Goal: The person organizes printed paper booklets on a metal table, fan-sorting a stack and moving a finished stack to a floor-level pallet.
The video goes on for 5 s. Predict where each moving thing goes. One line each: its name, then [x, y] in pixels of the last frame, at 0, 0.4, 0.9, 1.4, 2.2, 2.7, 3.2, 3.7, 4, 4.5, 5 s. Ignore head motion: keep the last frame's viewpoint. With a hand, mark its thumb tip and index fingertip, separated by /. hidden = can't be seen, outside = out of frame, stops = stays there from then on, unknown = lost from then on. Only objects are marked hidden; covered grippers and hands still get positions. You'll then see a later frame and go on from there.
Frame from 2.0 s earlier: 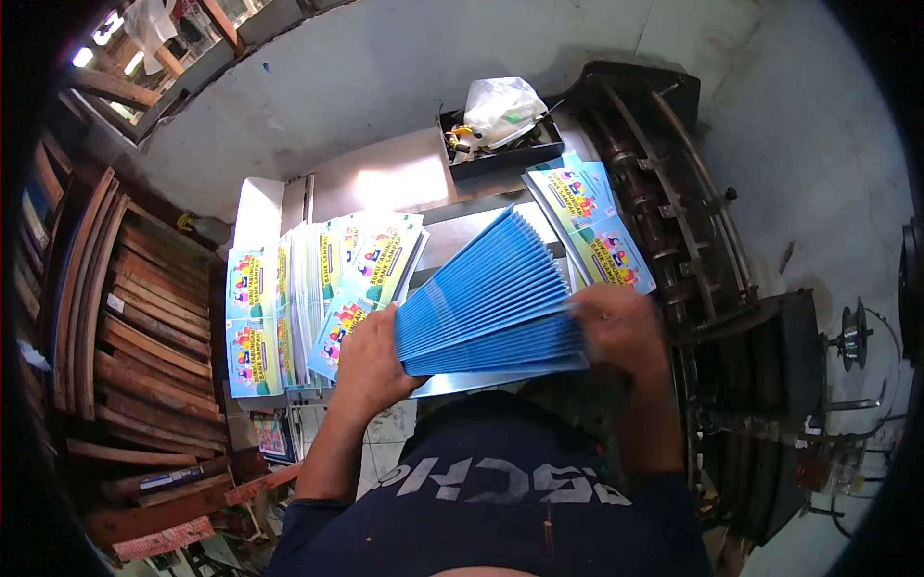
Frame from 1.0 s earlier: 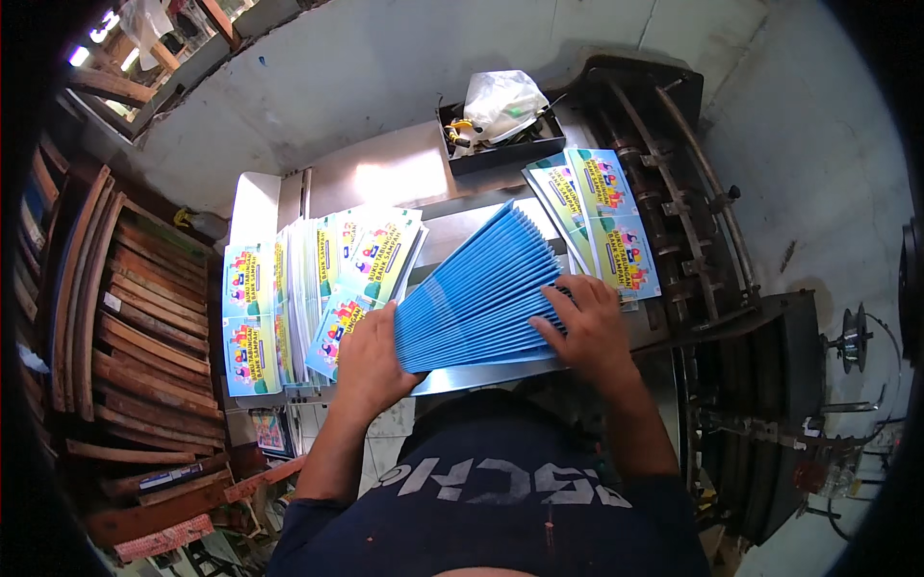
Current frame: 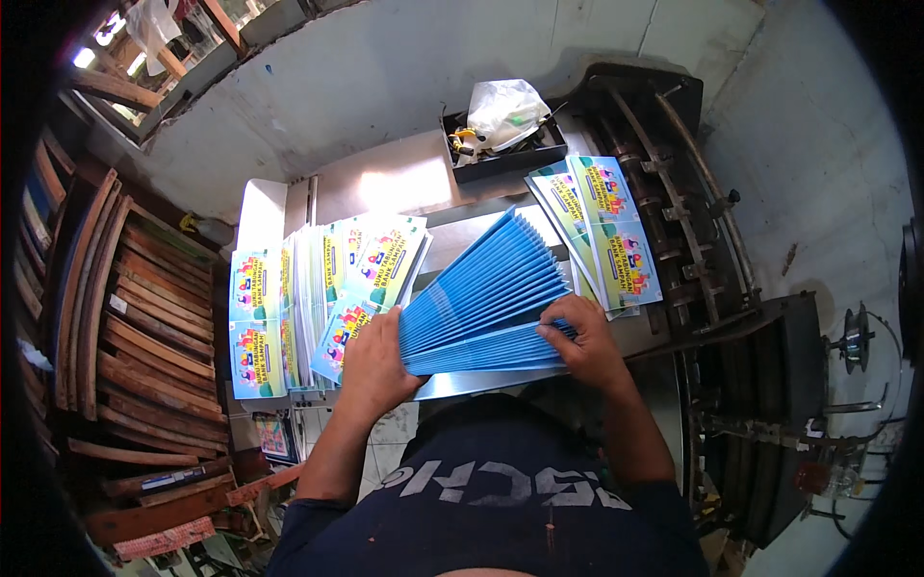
thick stack of blue booklets: [479, 303] [483, 307] [486, 316] [483, 309] [485, 298] [484, 316] [472, 325] [464, 347] [464, 350] [460, 342] [459, 338]
blue and yellow booklet: [484, 330] [482, 331] [579, 214] [606, 226] stops
left hand: [430, 363]/[394, 309] [430, 370]/[394, 307] [431, 370]/[398, 311] [428, 366]/[393, 308] [430, 361]/[394, 306] [429, 359]/[409, 323] [405, 370]/[390, 319] [408, 418]/[359, 353] [407, 413]/[331, 344] [402, 405]/[332, 342] [390, 394]/[368, 366]
right hand: [541, 335]/[542, 318] [552, 326]/[552, 321] [672, 228]/[670, 231] [576, 297]/[589, 257] [617, 290]/[621, 258] [567, 231]/[529, 229] [551, 334]/[563, 268] [547, 370]/[569, 296] [544, 369]/[568, 291] [535, 374]/[561, 281] [530, 365]/[557, 282]

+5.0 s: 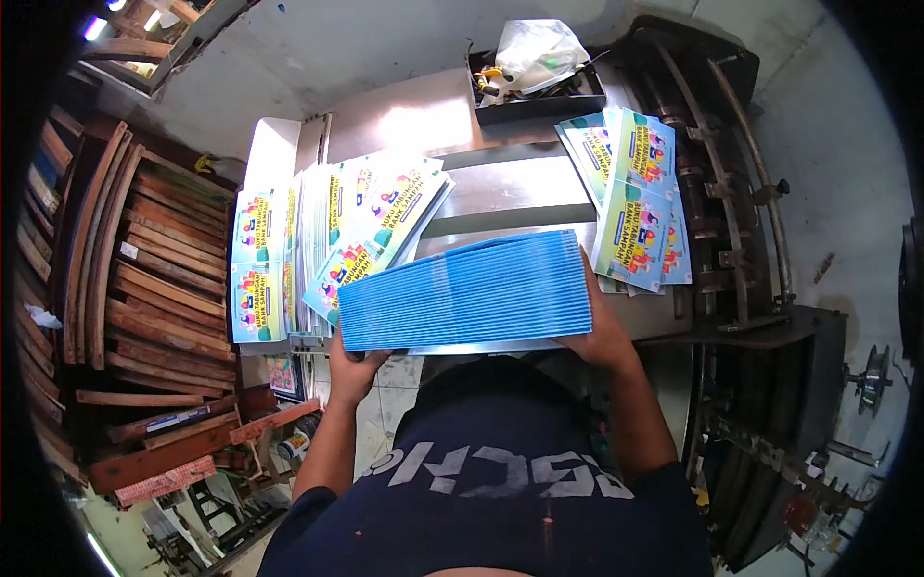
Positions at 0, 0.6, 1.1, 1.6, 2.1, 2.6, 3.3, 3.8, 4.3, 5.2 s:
thick stack of blue booklets: [465, 294] [471, 307] [466, 308] [463, 310] [477, 323] [474, 320] [487, 316] [483, 321] [444, 323] [488, 317]
left hand: [388, 347]/[368, 315] [409, 359]/[384, 323] [401, 349]/[381, 324] [390, 334]/[369, 312] [444, 302]/[430, 286] [454, 298]/[430, 288] [452, 297]/[426, 289] [460, 316]/[433, 289] [427, 352]/[390, 292] [417, 336]/[409, 286]
right hand: [539, 333]/[580, 246] [564, 327]/[580, 280] [551, 315]/[585, 250] [552, 328]/[567, 290] [446, 274]/[471, 264] [409, 264]/[434, 253] [533, 302]/[552, 269] [532, 326]/[528, 264] [522, 348]/[523, 306] [564, 351]/[566, 304]

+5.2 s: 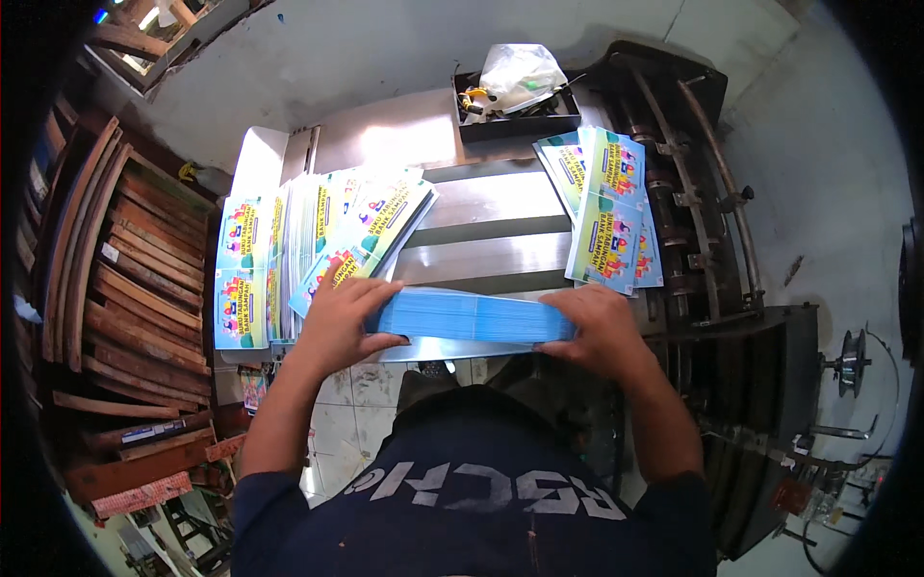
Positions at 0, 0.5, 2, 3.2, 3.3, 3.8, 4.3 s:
thick stack of blue booklets: [474, 316] [484, 313] [437, 241] [343, 129] stops
small bundle of blue and yellow booklets: [361, 239] [361, 239] [361, 239] [361, 239] [361, 239] [411, 268] [455, 283]
left hand: [404, 338]/[397, 289] [398, 343]/[394, 290] [345, 265]/[314, 220] [295, 169]/[281, 154] [318, 243]/[313, 219] [393, 236]/[386, 219] [425, 268]/[388, 230]
right hand: [546, 348]/[547, 303] [565, 342]/[565, 288] [554, 245]/[564, 217] [429, 137]/[455, 133] [442, 231]/[464, 227] [437, 273]/[446, 259] [483, 281]/[495, 257]

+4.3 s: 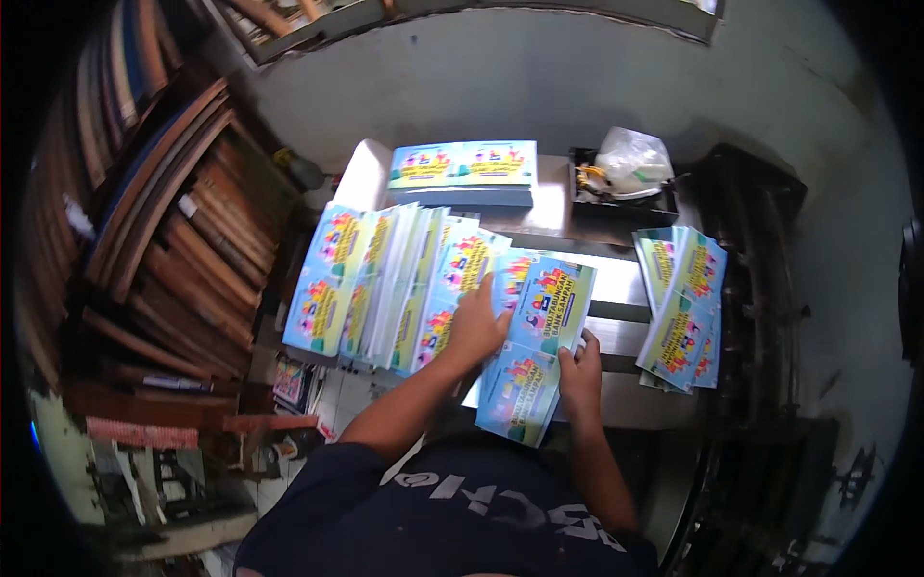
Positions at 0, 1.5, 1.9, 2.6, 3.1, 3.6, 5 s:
small bundle of blue and yellow booklets: [537, 346] [515, 329] [511, 327] [517, 333] hidden hidden hidden
bunch of blue and yellow booklets: [325, 277] [324, 277] [293, 247] [431, 230] [530, 332] [541, 331] [545, 332]
blue and yellow booklet: hidden hidden hidden hidden hidden [499, 317] [473, 288]
left hand: [512, 324]/[485, 280] [323, 281]/[310, 277] [295, 259]/[294, 255] [408, 219]/[421, 217] [515, 327]/[507, 308] [494, 302]/[488, 308] [467, 294]/[464, 270]
right hand: [562, 350]/[577, 330] [559, 338]/[584, 315] [556, 340]/[579, 316] [546, 334]/[573, 313] [561, 331]/[568, 315] [565, 329]/[567, 316] [554, 333]/[570, 317]

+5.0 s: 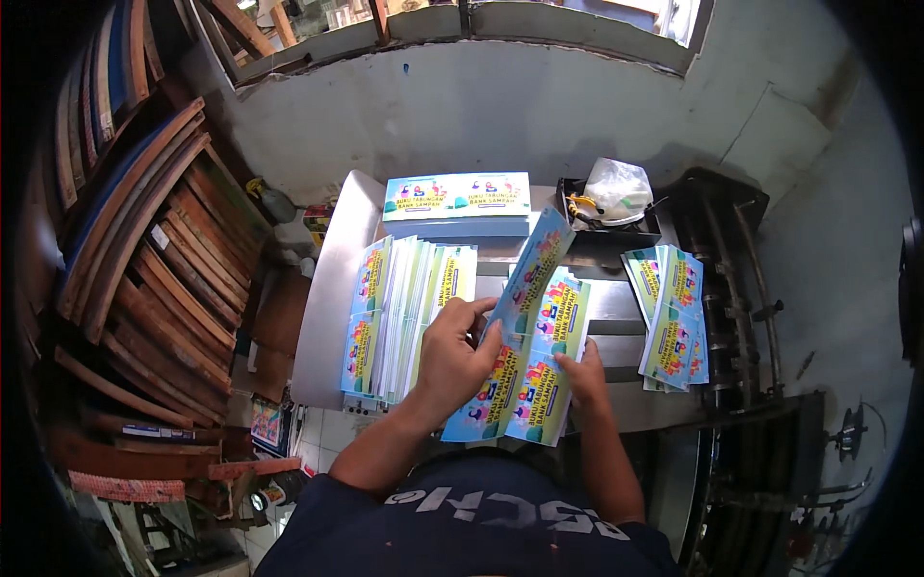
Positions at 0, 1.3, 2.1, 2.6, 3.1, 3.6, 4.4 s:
blue and yellow booklet: [513, 320] [510, 410] [470, 432] [507, 421] [668, 324] stops
few blue and yellow booklets: hidden hidden [361, 312] [361, 312] [368, 314] [547, 352] hidden
few blue and yellow booklets: hidden hidden hidden hidden hidden [395, 317] [557, 313]
left hand: [496, 326]/[491, 303] [498, 412]/[511, 396] [491, 442]/[507, 428] [537, 434]/[558, 426] [388, 301]/[373, 280] [429, 339]/[409, 314] [393, 323]/[376, 308]
right hand: [557, 355]/[568, 338] [562, 402]/[578, 384] [560, 441]/[561, 431] [640, 472]/[649, 445] [690, 349]/[706, 336] [531, 375]/[549, 338] [568, 333]/[571, 317]

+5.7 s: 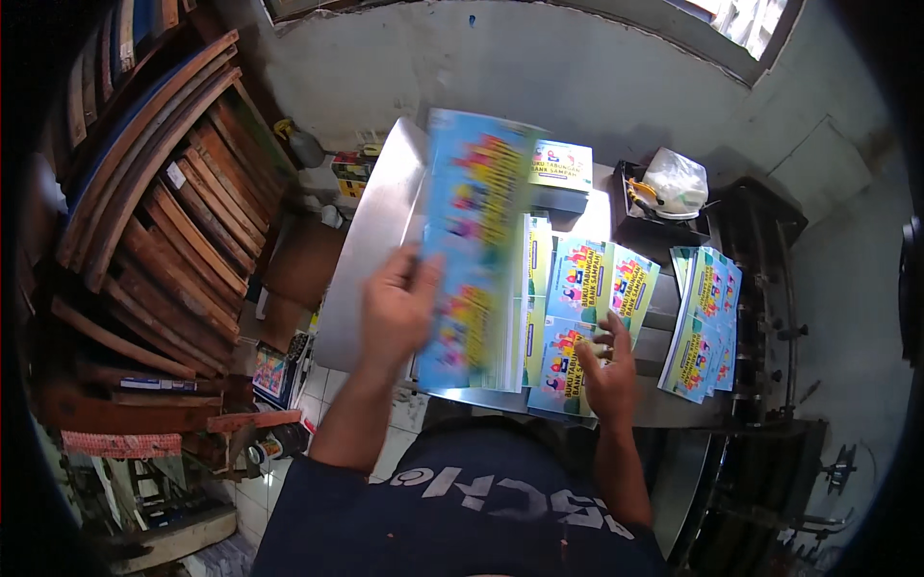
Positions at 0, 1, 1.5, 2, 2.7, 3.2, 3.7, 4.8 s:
few blue and yellow booklets: [474, 252] [590, 327] hidden hidden hidden hidden hidden hidden
few blue and yellow booklets: hidden [477, 252] [600, 335] [599, 336] hidden hidden hidden hidden
blue and yellow booklet: hidden hidden [451, 291] [427, 283] [620, 323] [619, 327] [580, 294] hidden
blue and yellow booklet: hidden hidden hidden hidden hidden [636, 353] [651, 359] [602, 332]
left hand: [438, 262]/[442, 254] [452, 260]/[449, 259] [455, 302]/[421, 279] [405, 271]/[403, 271] [597, 308]/[596, 297] [611, 312]/[608, 303] [554, 267]/[552, 268] [423, 302]/[384, 279]
right hand: [580, 347]/[605, 315] [604, 344]/[622, 324] [601, 350]/[631, 324] [602, 350]/[624, 325] [646, 354]/[607, 313] [626, 366]/[622, 336] [664, 367]/[666, 342] [615, 342]/[643, 317]

